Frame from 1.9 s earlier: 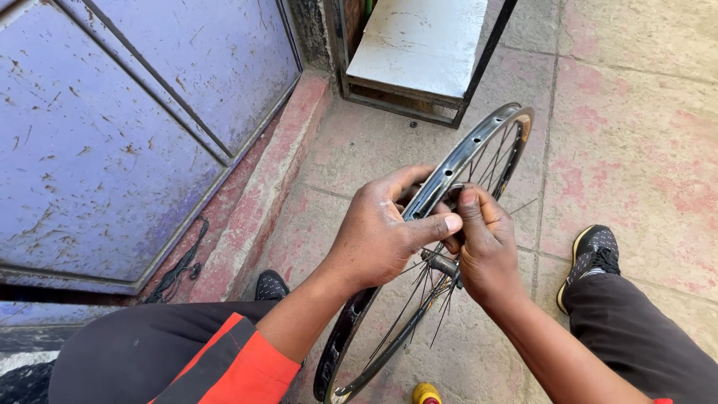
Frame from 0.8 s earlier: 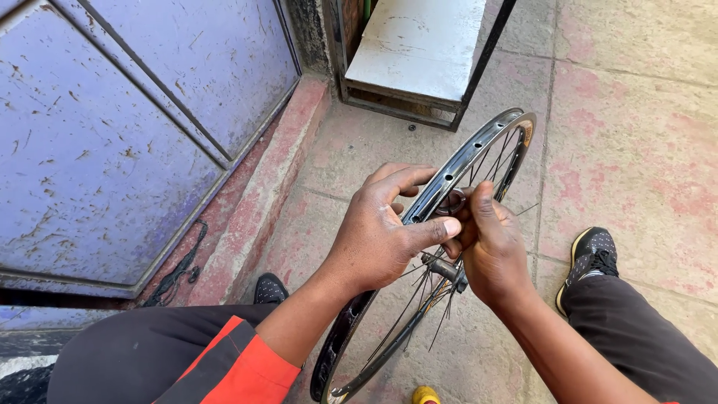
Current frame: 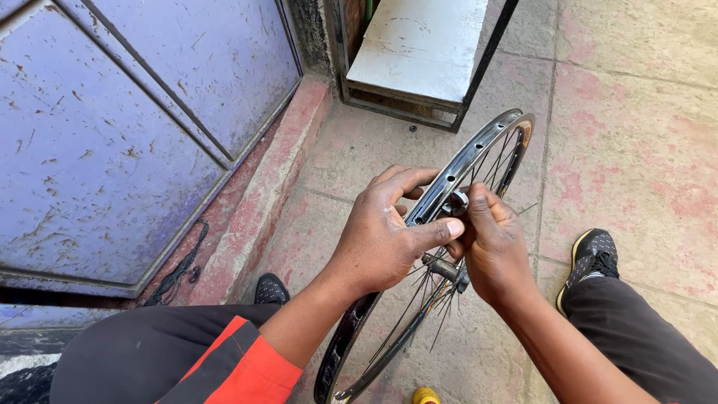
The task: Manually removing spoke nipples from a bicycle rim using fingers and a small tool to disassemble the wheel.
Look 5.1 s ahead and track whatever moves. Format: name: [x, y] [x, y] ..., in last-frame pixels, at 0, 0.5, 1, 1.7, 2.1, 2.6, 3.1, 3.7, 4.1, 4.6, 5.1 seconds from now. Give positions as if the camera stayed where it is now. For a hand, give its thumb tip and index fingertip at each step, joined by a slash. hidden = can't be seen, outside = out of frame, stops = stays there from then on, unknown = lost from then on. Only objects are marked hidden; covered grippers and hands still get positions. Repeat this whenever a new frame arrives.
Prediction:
right hand: [473, 188]/[456, 202] [467, 195]/[446, 200] [457, 208]/[448, 197] [461, 201]/[445, 201] [466, 195]/[451, 199] [458, 205]/[449, 189] [488, 184]/[452, 207] [465, 191]/[450, 197] [459, 202]/[446, 197] [464, 194]/[453, 194] [469, 195]/[445, 201]

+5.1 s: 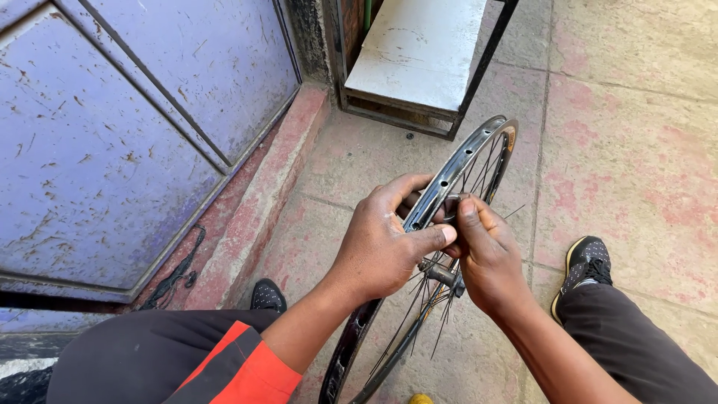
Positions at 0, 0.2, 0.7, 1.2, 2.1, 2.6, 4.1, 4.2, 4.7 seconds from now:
round silver spoke wrench: [453, 206] [456, 212] [450, 204] [454, 213] [460, 210] [455, 210] [454, 204] [453, 203] [473, 242]
left hand: [453, 234]/[447, 183] [458, 240]/[446, 182] [449, 231]/[445, 182] [456, 238]/[449, 185] [457, 234]/[448, 182] [453, 233]/[447, 182] [462, 234]/[449, 181] [452, 226]/[441, 178] [431, 218]/[421, 173]
right hand: [464, 202]/[441, 208] [464, 200]/[457, 204] [454, 212]/[444, 205] [462, 204]/[447, 213] [477, 196]/[444, 217] [461, 201]/[447, 205] [459, 206]/[446, 201] [458, 203]/[446, 203] [446, 226]/[426, 232]

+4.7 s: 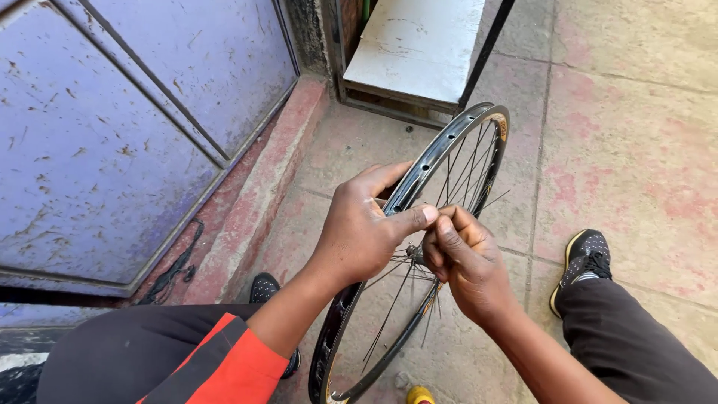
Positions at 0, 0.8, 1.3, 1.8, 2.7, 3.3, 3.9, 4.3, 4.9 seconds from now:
black spoked bicycle wheel: [412, 252] [433, 264] [442, 200] [435, 212] [414, 253] [411, 251] [394, 253] [398, 251] [407, 254]
round silver spoke wrench: [472, 235] [509, 306] [491, 294] [486, 289] [451, 255] [478, 259] [458, 238] [448, 231] [419, 226]
left hand: [429, 210]/[419, 164] [447, 234]/[444, 192] [439, 220]/[419, 212] [403, 217]/[408, 198] [405, 237]/[408, 214] [411, 245]/[410, 234] [386, 225]/[392, 213] [398, 188]/[387, 226] [402, 202]/[411, 233]
right hand: [444, 218]/[424, 225] [517, 187]/[512, 190] [490, 300]/[498, 287] [488, 304]/[487, 309] [439, 287]/[444, 233] [470, 287]/[468, 247] [466, 273]/[446, 217] [441, 266]/[445, 218] [412, 242]/[401, 229]

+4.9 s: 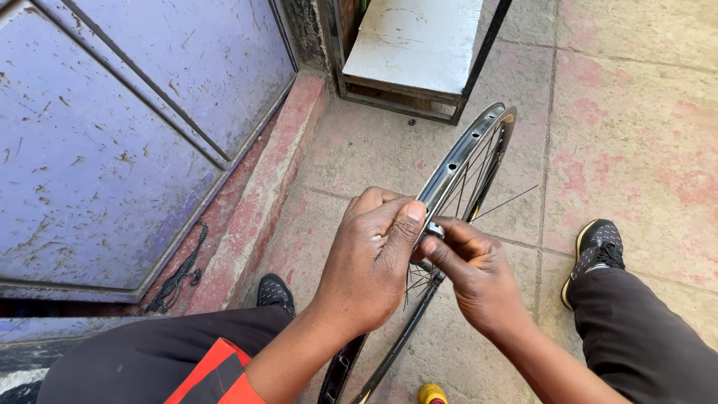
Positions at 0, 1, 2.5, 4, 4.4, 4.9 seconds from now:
black spoked bicycle wheel: [421, 259] [425, 261] [430, 269] stops
round silver spoke wrench: [433, 231] [430, 220] [446, 233] [463, 229] [451, 221] [450, 225]
left hand: [413, 206]/[423, 236] [414, 198]/[428, 222] [443, 205]/[450, 204] [454, 204]/[459, 197] [446, 201]/[458, 193] [440, 201]/[448, 194]
right hand: [424, 244]/[411, 230] [438, 225]/[421, 218] [437, 250]/[451, 219] [482, 205]/[471, 277] [461, 232]/[446, 221] [478, 208]/[428, 253]

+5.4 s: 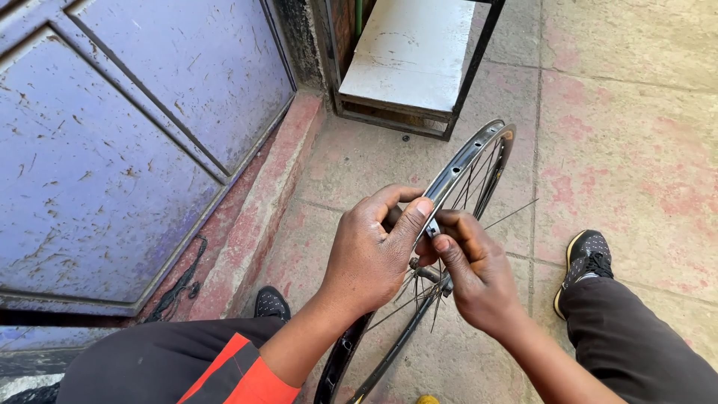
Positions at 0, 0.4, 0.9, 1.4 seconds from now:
right hand: [439, 238]/[426, 223] [439, 243]/[431, 229] [445, 220]/[444, 223] [433, 240]/[430, 225]

